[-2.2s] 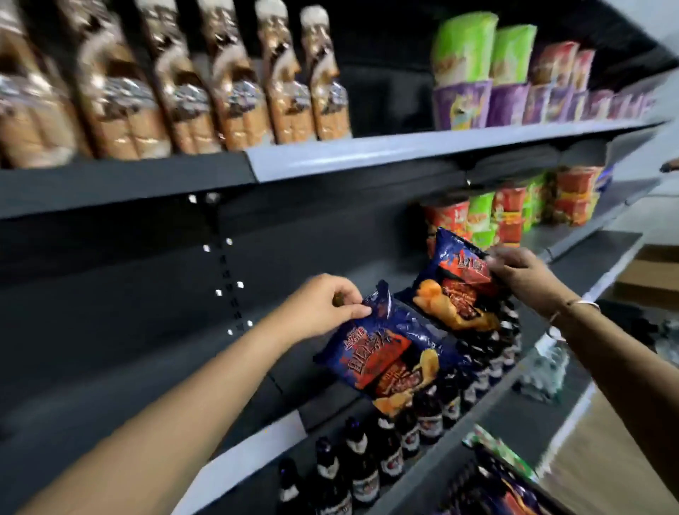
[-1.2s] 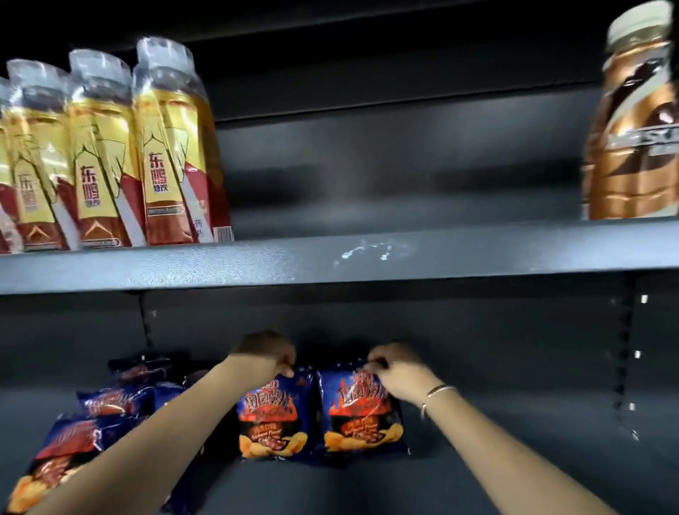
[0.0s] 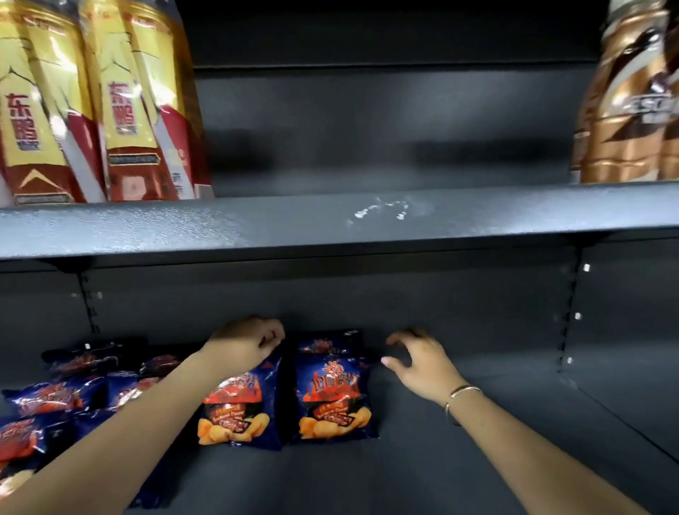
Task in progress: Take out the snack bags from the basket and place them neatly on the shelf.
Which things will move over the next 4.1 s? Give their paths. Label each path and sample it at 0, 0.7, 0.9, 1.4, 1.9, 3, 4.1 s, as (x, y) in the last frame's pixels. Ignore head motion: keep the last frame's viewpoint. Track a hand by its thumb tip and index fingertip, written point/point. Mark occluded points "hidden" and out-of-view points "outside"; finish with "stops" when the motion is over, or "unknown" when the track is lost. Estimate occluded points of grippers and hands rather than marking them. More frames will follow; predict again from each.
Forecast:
left hand: (279, 336)/(284, 336) outside outside outside outside outside outside
right hand: (383, 356)/(385, 340) outside outside unknown

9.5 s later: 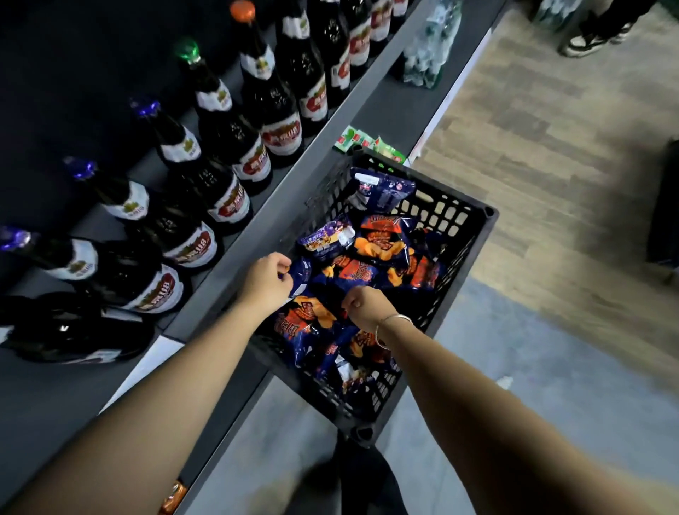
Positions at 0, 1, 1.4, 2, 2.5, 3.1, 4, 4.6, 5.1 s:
blue snack bag: (298, 276) (308, 267) (295, 296) (258, 338) hidden hidden hidden hidden hidden
blue snack bag: (303, 324) (303, 324) (300, 341) (313, 308) (339, 240) hidden hidden hidden hidden
left hand: (285, 273)/(288, 263) (300, 277)/(300, 256) (270, 314)/(288, 293) (238, 357)/(251, 358) unknown
right hand: (357, 304)/(344, 306) (335, 304)/(334, 306) (312, 312)/(315, 311) (331, 315)/(339, 319) (373, 260)/(374, 266) unknown

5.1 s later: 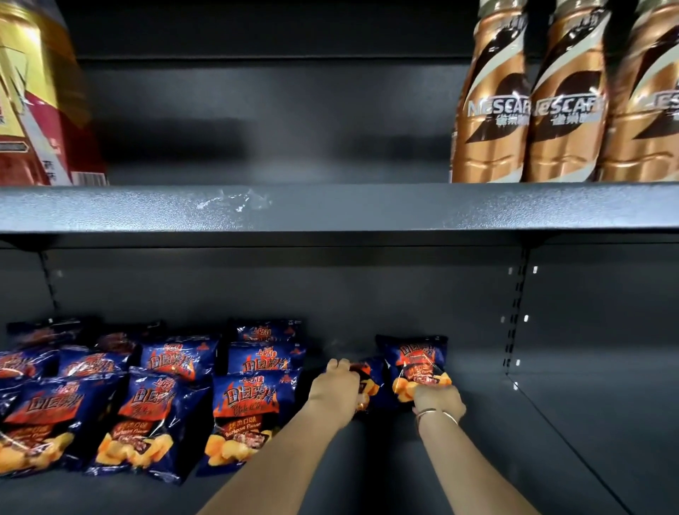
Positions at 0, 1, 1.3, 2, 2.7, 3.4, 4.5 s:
blue snack bag: (363, 382) (350, 375) (347, 386) hidden hidden hidden hidden
left hand: (360, 394)/(347, 376) (352, 402)/(375, 351) (419, 426)/(434, 392) outside outside outside outside
right hand: (413, 393)/(424, 396) (471, 397)/(467, 386) (550, 458)/(544, 444) outside outside outside outside

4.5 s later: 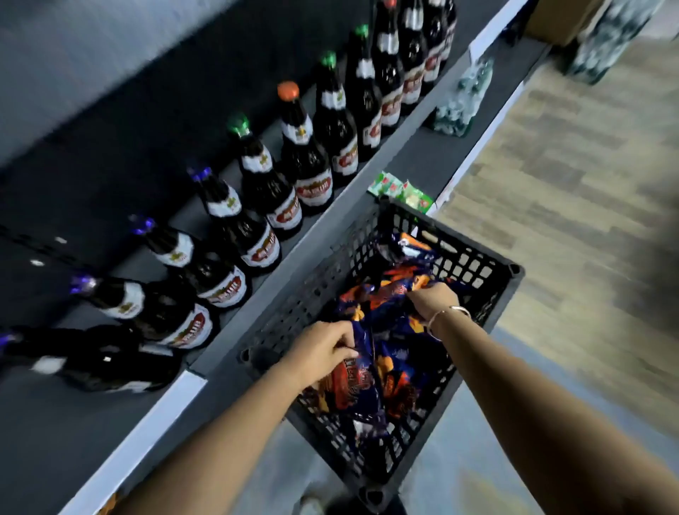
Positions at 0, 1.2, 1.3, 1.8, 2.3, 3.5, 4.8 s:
blue snack bag: (393, 297) hidden hidden hidden outside hidden hidden

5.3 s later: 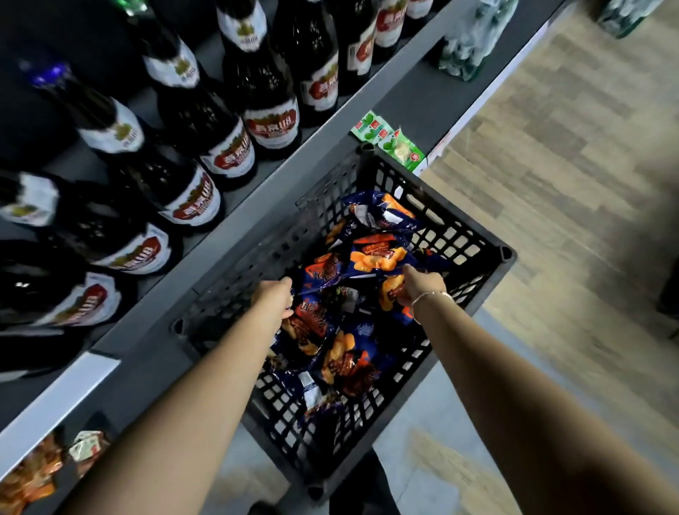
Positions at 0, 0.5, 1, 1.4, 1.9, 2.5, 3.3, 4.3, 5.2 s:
blue snack bag: (321, 272) (326, 271) (318, 287) (279, 357) hidden hidden hidden hidden hidden
blue snack bag: (379, 256) (375, 254) (380, 256) (379, 305) hidden hidden hidden hidden hidden
left hand: (287, 281)/(292, 286) (318, 273)/(319, 279) (314, 291)/(312, 292) (267, 357)/(243, 337) unknown
right hand: (401, 264)/(400, 282) (377, 249)/(389, 275) (381, 262)/(387, 277) (389, 295)/(413, 292) unknown

